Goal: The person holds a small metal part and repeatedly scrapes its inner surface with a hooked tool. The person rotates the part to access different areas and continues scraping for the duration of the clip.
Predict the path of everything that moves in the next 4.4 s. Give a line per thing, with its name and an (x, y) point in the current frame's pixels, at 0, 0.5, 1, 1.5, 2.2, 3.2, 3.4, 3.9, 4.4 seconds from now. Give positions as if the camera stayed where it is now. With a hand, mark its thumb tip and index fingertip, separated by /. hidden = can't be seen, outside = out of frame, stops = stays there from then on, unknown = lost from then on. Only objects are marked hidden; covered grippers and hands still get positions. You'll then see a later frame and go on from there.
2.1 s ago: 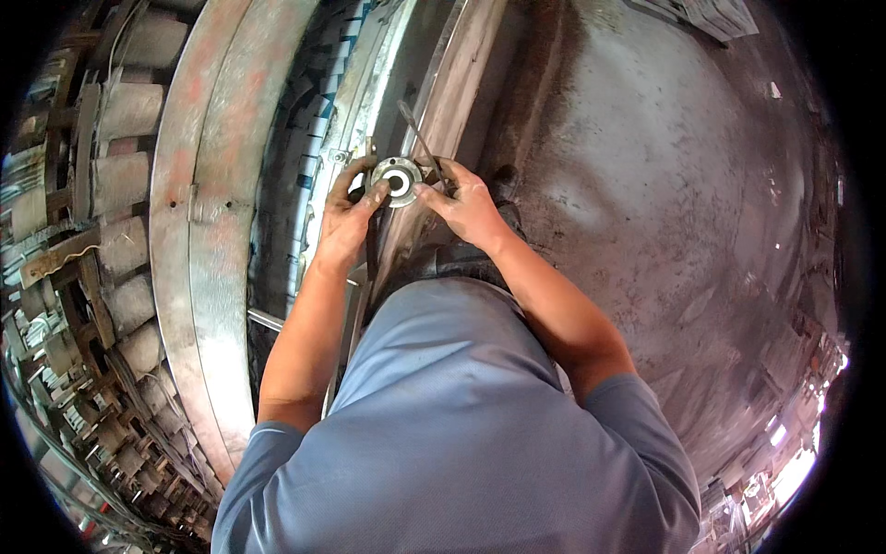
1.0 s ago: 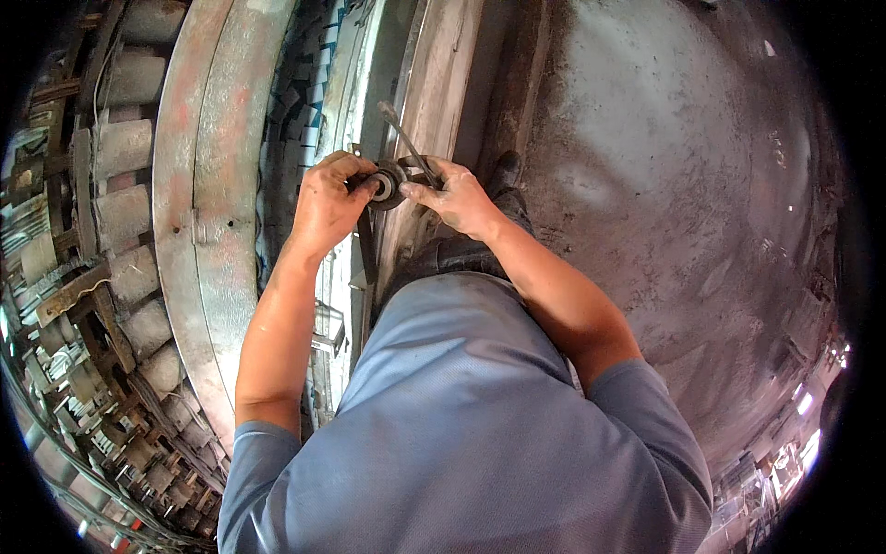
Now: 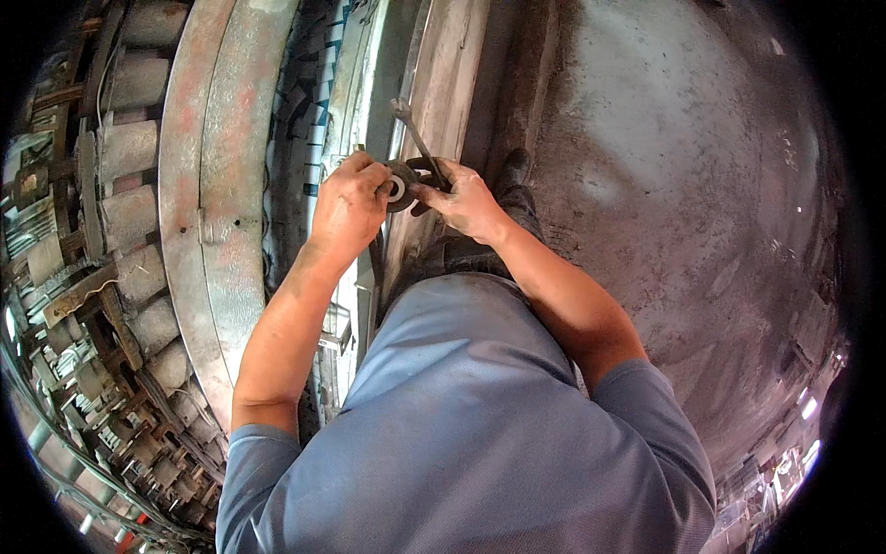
dark combination wrench: (422, 148) (420, 147) (419, 145) (417, 146) (462, 141) (392, 175) (386, 175) (395, 176) (386, 173)
left hand: (381, 187)/(386, 179) (379, 187)/(383, 165) (383, 191)/(374, 177) (387, 192)/(382, 179) (395, 196)/(379, 172) stops
right hand: (413, 189)/(413, 173) (402, 192)/(407, 168) (400, 191)/(408, 171) (402, 191)/(409, 178) (448, 177)/(453, 158) (431, 206)/(444, 199) (427, 209)/(441, 200) (433, 208)/(447, 205) (426, 206)/(440, 200)

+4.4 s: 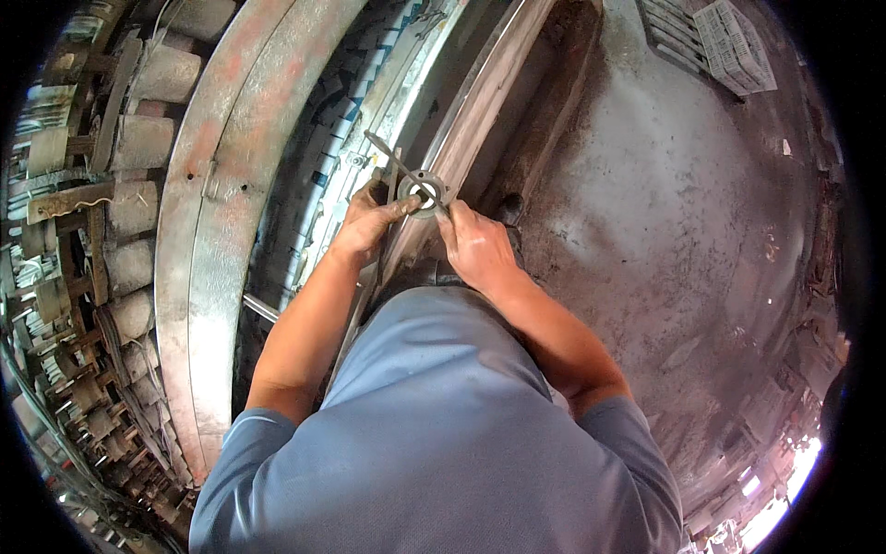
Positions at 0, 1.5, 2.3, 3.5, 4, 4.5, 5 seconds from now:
dark combination wrench: (413, 179) (437, 189) (411, 194) (423, 208) (416, 182) (430, 194) (431, 176)
left hand: (417, 200)/(410, 177) (398, 192)/(399, 176) (400, 199)/(401, 175) (398, 197)/(400, 175) (399, 194)/(400, 178) (414, 208)/(406, 177) (412, 194)/(411, 172)
right hand: (442, 219)/(454, 217) (453, 228)/(470, 233) (439, 225)/(455, 227) (438, 226)/(452, 222) (441, 223)/(457, 226) (450, 223)/(462, 228) (447, 202)/(462, 208)

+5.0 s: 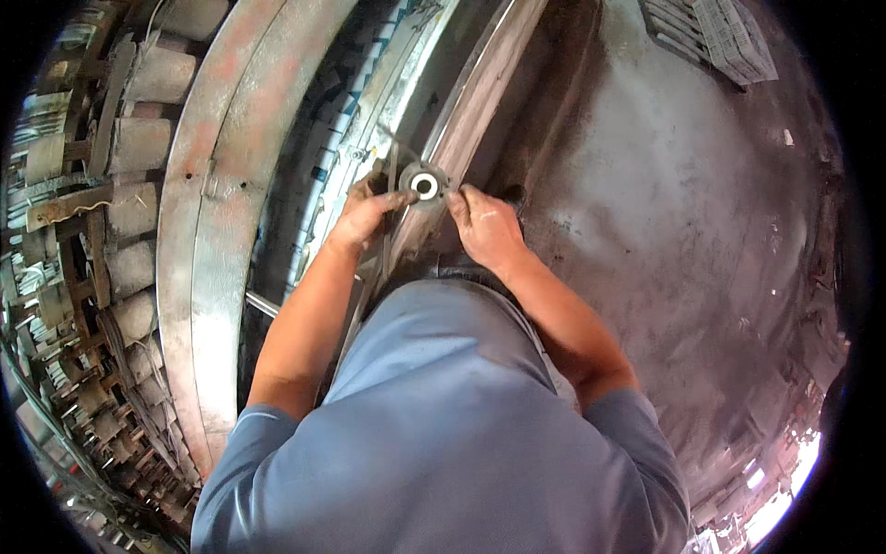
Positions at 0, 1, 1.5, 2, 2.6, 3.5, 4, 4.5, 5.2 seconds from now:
dark combination wrench: (429, 175) (453, 208) (452, 204) (459, 209) (461, 216) (462, 221) (457, 223) (457, 221) (468, 218)
left hand: (410, 193)/(409, 171) (402, 159)/(404, 157) (405, 159)/(403, 157) (402, 167)/(398, 161) (410, 182)/(397, 159) (411, 181)/(407, 161) (406, 177)/(397, 157) stops
right hand: (445, 200)/(461, 205) (475, 245)/(481, 236) (474, 240)/(481, 234) (481, 247)/(488, 240) (487, 254)/(494, 247) (486, 254)/(495, 250) (479, 251)/(488, 246) (482, 254)/(487, 246) (487, 250)/(494, 244)

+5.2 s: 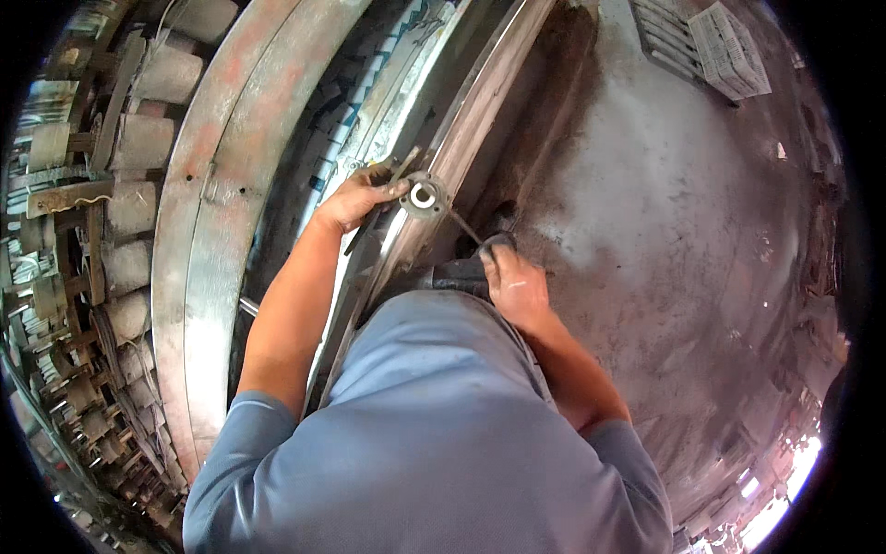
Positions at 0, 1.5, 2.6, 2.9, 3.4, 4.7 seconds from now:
dark combination wrench: (464, 226) (464, 232) (464, 218) (466, 214) (490, 214) (505, 228)
right hand: (482, 257)/(489, 251) (479, 259)/(486, 248) (478, 248)/(485, 245) (477, 245)/(487, 245) (509, 255)/(508, 226) (513, 164)/(503, 194)

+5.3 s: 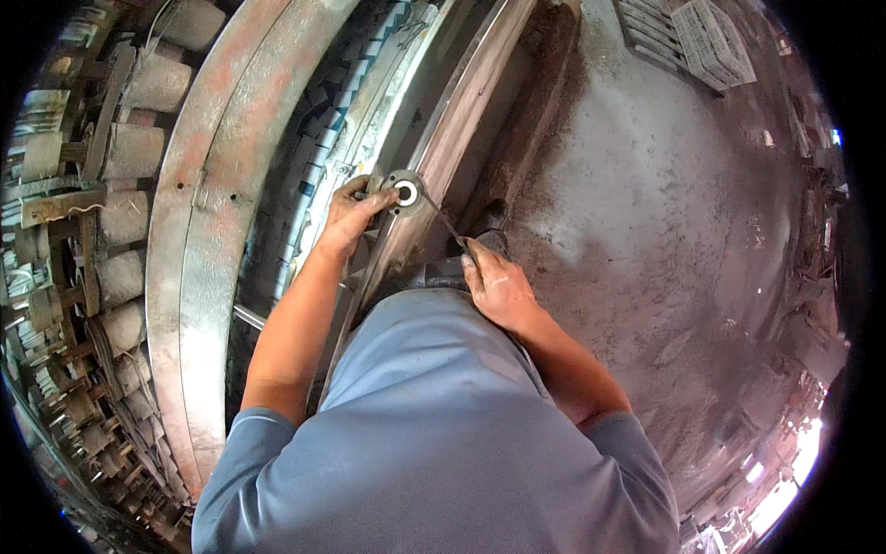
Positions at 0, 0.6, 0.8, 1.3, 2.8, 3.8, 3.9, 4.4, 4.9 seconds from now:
dark combination wrench: (447, 224) (454, 206) (447, 202) (485, 221) (476, 175) (464, 175) (454, 184) (494, 184) (460, 193)
right hand: (466, 262)/(468, 235) (468, 258)/(461, 220) (465, 262)/(458, 221) (476, 251)/(482, 223) (443, 160)/(429, 178) (424, 167)/(422, 180) (415, 167)/(413, 178) (430, 167)/(424, 182) (416, 177)/(412, 187)

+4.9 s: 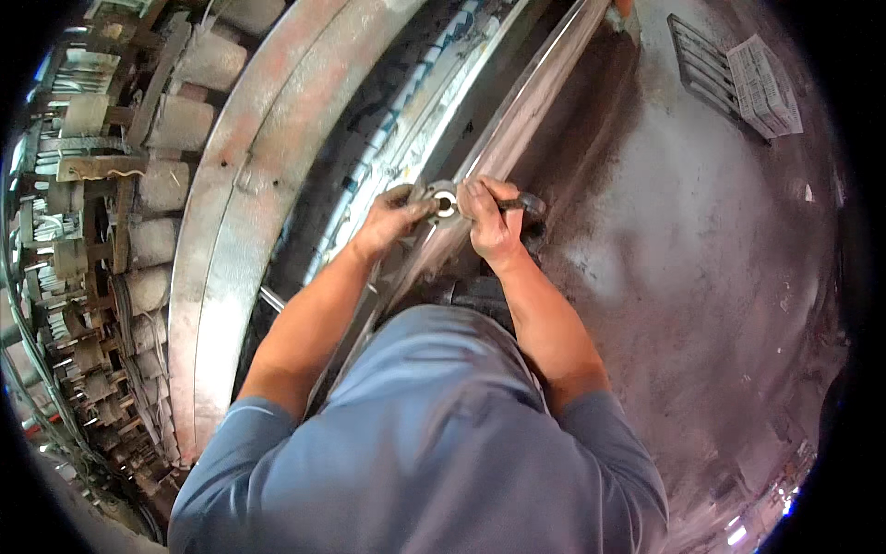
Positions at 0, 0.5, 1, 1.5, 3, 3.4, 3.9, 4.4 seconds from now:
round metal flange with bright center ring: (443, 202) (446, 189) (442, 187) (445, 188) (457, 183) (461, 194) (464, 183) (462, 183)
dark combination wrench: (503, 205) (534, 205) (569, 201) (514, 168) (494, 176) (501, 188) (540, 169) (529, 178)
flat steel bar tool: (410, 206) (412, 196) (408, 195) (410, 193) (421, 181) stops
left hand: (432, 204)/(425, 196) (434, 190)/(432, 185) (426, 180)/(429, 181) (427, 165)/(427, 180) (452, 158)/(441, 171) (455, 164)/(445, 177) (454, 157)/(447, 171) (452, 152)/(443, 171)
right hand: (461, 182)/(456, 191) (484, 181)/(470, 183) (566, 170)/(551, 203) (496, 135)/(491, 176) (474, 142)/(475, 174) (474, 158)/(479, 187) (516, 134)/(510, 173) (477, 163)/(467, 160)

